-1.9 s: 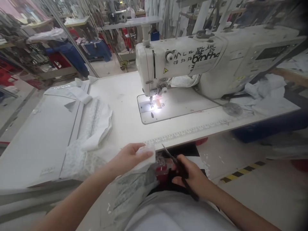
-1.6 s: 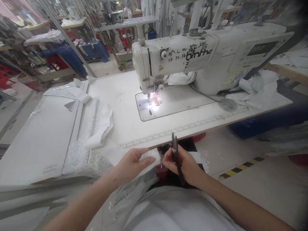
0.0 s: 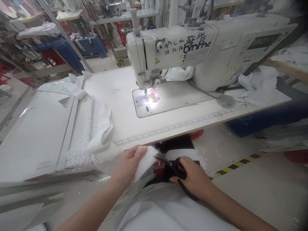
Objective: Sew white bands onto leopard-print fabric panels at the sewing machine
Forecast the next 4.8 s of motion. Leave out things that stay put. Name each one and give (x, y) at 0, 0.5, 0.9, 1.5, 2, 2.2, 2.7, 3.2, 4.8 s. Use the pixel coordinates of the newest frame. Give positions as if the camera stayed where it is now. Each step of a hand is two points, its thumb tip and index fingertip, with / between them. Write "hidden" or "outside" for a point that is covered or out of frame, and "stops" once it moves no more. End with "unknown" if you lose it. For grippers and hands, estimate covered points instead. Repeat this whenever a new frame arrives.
black scissors: (173, 167) (173, 168) (178, 143) (193, 96) stops
leopard-print panel with white trim: (95, 141) (97, 140) (100, 140) (99, 137) (99, 135) (90, 144) (109, 162) (123, 178) hidden
left hand: (146, 147)/(148, 150) (152, 151)/(154, 157) (140, 135)/(143, 134) (136, 130)/(137, 128) (146, 140)/(149, 136) (148, 154)/(149, 150) (144, 166)/(147, 161) (132, 181)/(138, 185) unknown
right hand: (173, 176)/(182, 172) (169, 175)/(180, 173) (177, 151)/(187, 150) (152, 153)/(141, 146) (152, 134)/(152, 132) (153, 147)/(156, 148) (151, 169)/(151, 171) (149, 159)/(155, 166) (127, 168)/(129, 164)

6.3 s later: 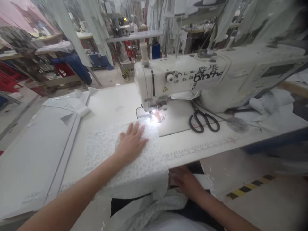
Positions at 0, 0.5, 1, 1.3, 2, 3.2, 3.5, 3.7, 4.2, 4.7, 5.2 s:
leopard-print fabric panel: (126, 160) (123, 162) (123, 162) (123, 162) (123, 162) (123, 162) (123, 162) (122, 161) (122, 158) (122, 155) (121, 155)
white fabric band: (202, 182) (173, 205) (170, 224) (170, 222) (158, 170) (155, 159) (154, 158) (155, 158) (156, 156) stops
right hand: (176, 180)/(170, 174) (180, 208)/(188, 213) (175, 211)/(182, 218) (178, 229)/outside (167, 198)/(170, 205) (162, 195)/(161, 202) (162, 194)/(161, 199) (162, 191)/(160, 197) (161, 187)/(157, 189) (163, 182)/(157, 184) (163, 188)/(159, 189)

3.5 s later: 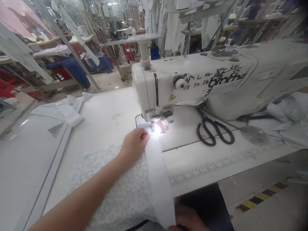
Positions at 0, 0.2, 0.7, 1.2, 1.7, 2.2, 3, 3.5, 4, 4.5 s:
leopard-print fabric panel: (118, 186) (118, 187) (119, 182) (119, 177) (117, 176) (119, 171) (119, 167) (116, 167) (117, 168) (118, 159)
white fabric band: (159, 180) (159, 179) (160, 177) (161, 173) (162, 175) (161, 171) (160, 167) (162, 178) (159, 171) (159, 169)
left hand: (149, 136)/(147, 140) (148, 136)/(148, 137) (155, 150)/(156, 139) (154, 144)/(155, 133) (159, 163)/(158, 146) (152, 145)/(149, 131) (130, 150)/(129, 135) (158, 181)/(159, 163) (156, 170)/(156, 152) (149, 136)/(148, 126)
right hand: (170, 230)/outside (170, 228)/outside (169, 221)/(163, 222) (170, 211)/(163, 214) (172, 223)/(167, 223) (175, 219)/(176, 227) (180, 223)/outside outside (175, 201)/(171, 214) (162, 150)/(159, 158)

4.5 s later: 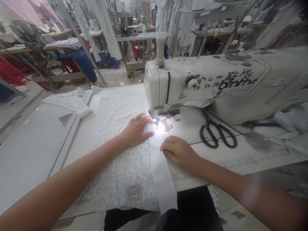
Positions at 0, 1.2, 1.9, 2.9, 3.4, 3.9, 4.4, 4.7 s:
leopard-print fabric panel: (123, 151) (128, 150) (128, 149) (122, 138) (125, 132) (124, 124) (123, 123) (123, 119)
white fabric band: (161, 164) (165, 159) (163, 157) (160, 151) (156, 132) (152, 122) (149, 118) (147, 111)
left hand: (153, 133)/(153, 123) (172, 216)/(179, 213) (171, 215)/(178, 209) (156, 166)/(157, 154) (152, 135)/(153, 128) (155, 143)/(161, 137) (153, 143)/(161, 135) (153, 136)/(159, 129)
right hand: (165, 146)/(162, 153) (178, 216)/(179, 220) (178, 215)/(178, 218) (177, 185)/(172, 193) (167, 144)/(166, 152) (163, 137)/(161, 140) (162, 137)/(161, 138) (161, 136)/(160, 133)

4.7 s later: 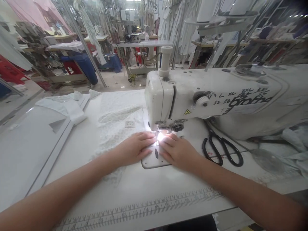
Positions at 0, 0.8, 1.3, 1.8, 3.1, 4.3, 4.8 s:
leopard-print fabric panel: (120, 130) (122, 130) (121, 129) (91, 165) (70, 155) (80, 148) (91, 139)
white fabric band: (147, 122) (147, 119) (143, 121) (131, 143) (82, 172) (78, 170) (89, 159)
left hand: (152, 150)/(160, 142) (152, 150)/(157, 143) (151, 146)/(152, 145) (75, 208)/(91, 194) (69, 174)/(73, 158) (144, 145)/(146, 132) (152, 131)/(149, 137)
right hand: (161, 151)/(160, 146) (166, 152)/(163, 150) (164, 153)/(160, 151) (131, 189)/(124, 178) (131, 154)/(132, 156) (160, 174)/(156, 154) (162, 168)/(157, 152)

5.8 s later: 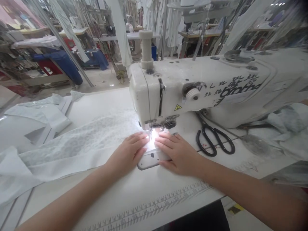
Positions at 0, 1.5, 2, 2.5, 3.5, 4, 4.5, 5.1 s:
black scissors: (212, 136) (209, 136) (216, 139) (172, 206) hidden outside outside (259, 181)
leopard-print fabric panel: (84, 138) (70, 144) (47, 169) outside outside outside outside outside
white fabric band: (82, 162) (72, 159) (45, 190) outside outside outside outside outside
left hand: (145, 149)/(151, 141) (141, 132)/(144, 136) unknown
right hand: (160, 162)/(154, 144) (207, 141)/(213, 135) (217, 148)/(222, 150) outside/(173, 199) outside outside outside outside/(162, 211)

